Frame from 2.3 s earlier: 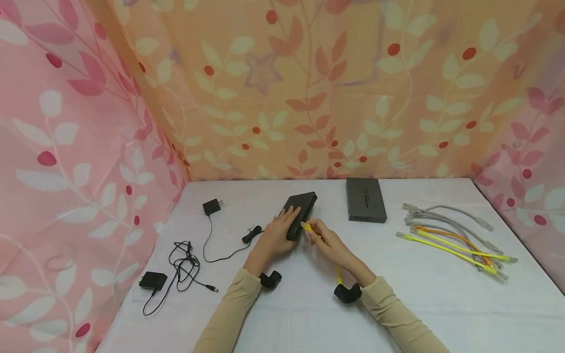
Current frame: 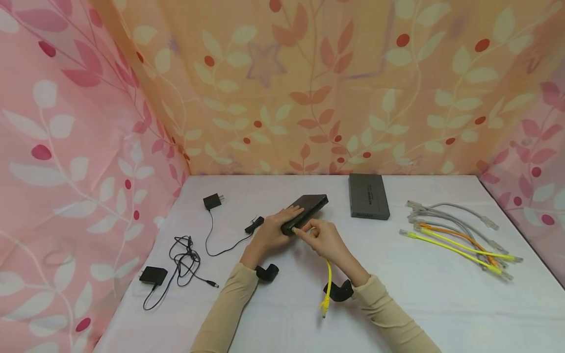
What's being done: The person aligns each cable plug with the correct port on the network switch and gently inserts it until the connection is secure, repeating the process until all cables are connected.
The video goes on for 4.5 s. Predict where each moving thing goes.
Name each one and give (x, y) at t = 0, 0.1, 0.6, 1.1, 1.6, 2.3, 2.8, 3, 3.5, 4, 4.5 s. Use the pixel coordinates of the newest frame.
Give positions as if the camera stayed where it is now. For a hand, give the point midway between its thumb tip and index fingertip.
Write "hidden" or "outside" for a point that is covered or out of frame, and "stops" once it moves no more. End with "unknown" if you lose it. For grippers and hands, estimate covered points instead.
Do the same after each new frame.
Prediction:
golden yellow ethernet cable: (328, 265) (329, 265) (326, 267) (327, 269) (321, 270) (316, 271) (320, 269) (314, 269) stops
right hand: (298, 235) (297, 235) (294, 238) (296, 239) (294, 239) (292, 239) (291, 241) (289, 240) (288, 239) (295, 240) (320, 226)

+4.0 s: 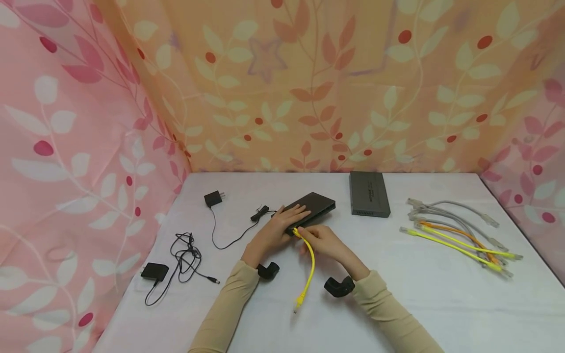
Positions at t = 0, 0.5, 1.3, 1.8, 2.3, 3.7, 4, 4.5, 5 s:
lemon yellow ethernet cable: (456, 248) (456, 248) (456, 248) (456, 248) (456, 248) (457, 250) (454, 249) (441, 242) (425, 245)
right hand: (296, 237) (321, 223) (358, 217) (387, 220) (414, 228) (414, 236) (413, 232) (402, 225) (387, 224)

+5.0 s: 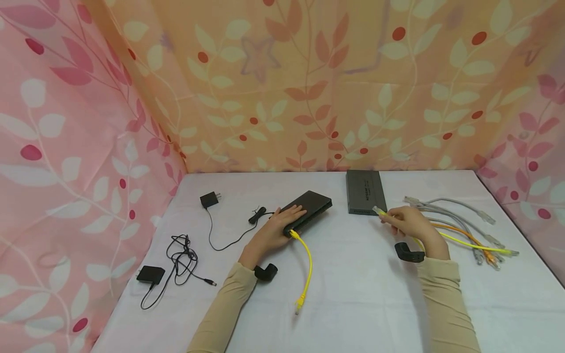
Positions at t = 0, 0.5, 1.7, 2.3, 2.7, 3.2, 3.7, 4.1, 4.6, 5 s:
lemon yellow ethernet cable: (421, 244) (400, 249) (347, 256) (338, 264) (337, 268) (339, 269) (336, 267) stops
right hand: (383, 223) (366, 220) (323, 234) (310, 243) (309, 244) (304, 239) stops

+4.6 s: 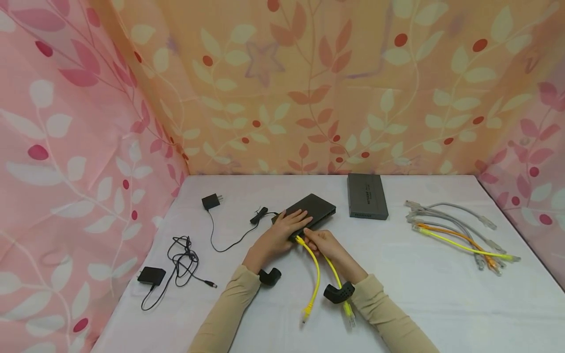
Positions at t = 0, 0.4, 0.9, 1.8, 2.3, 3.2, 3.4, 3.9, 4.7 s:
right hand: (305, 239) (305, 239) (304, 238) (317, 237) (344, 225) (401, 219) (411, 223) (421, 230) (420, 230)

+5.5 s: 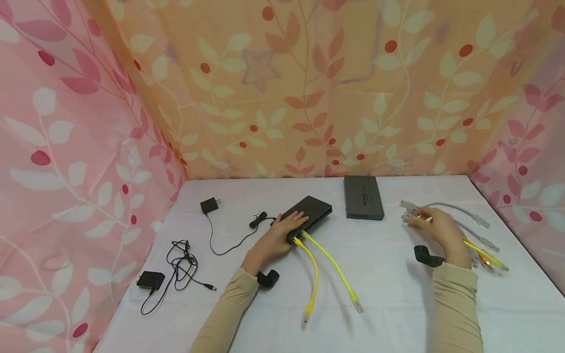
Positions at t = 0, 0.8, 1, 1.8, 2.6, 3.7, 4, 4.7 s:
lemon yellow ethernet cable: (460, 240) (439, 241) (433, 242) (397, 245) (381, 247) (348, 262) stops
right hand: (413, 220) (396, 211) (389, 211) (367, 206) (348, 216) (317, 238) stops

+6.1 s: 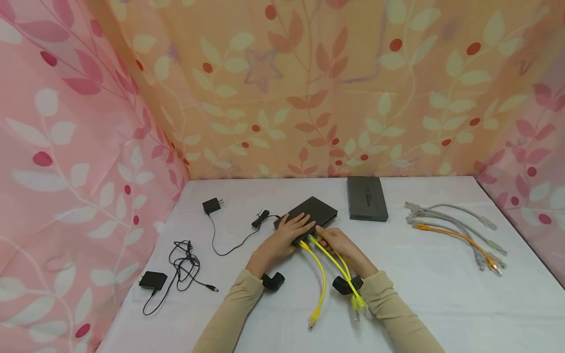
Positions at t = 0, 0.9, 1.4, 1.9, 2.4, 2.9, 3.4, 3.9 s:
right hand: (318, 237) (319, 241) (333, 235) (352, 229) (372, 224) (398, 218) (415, 224) (424, 229)

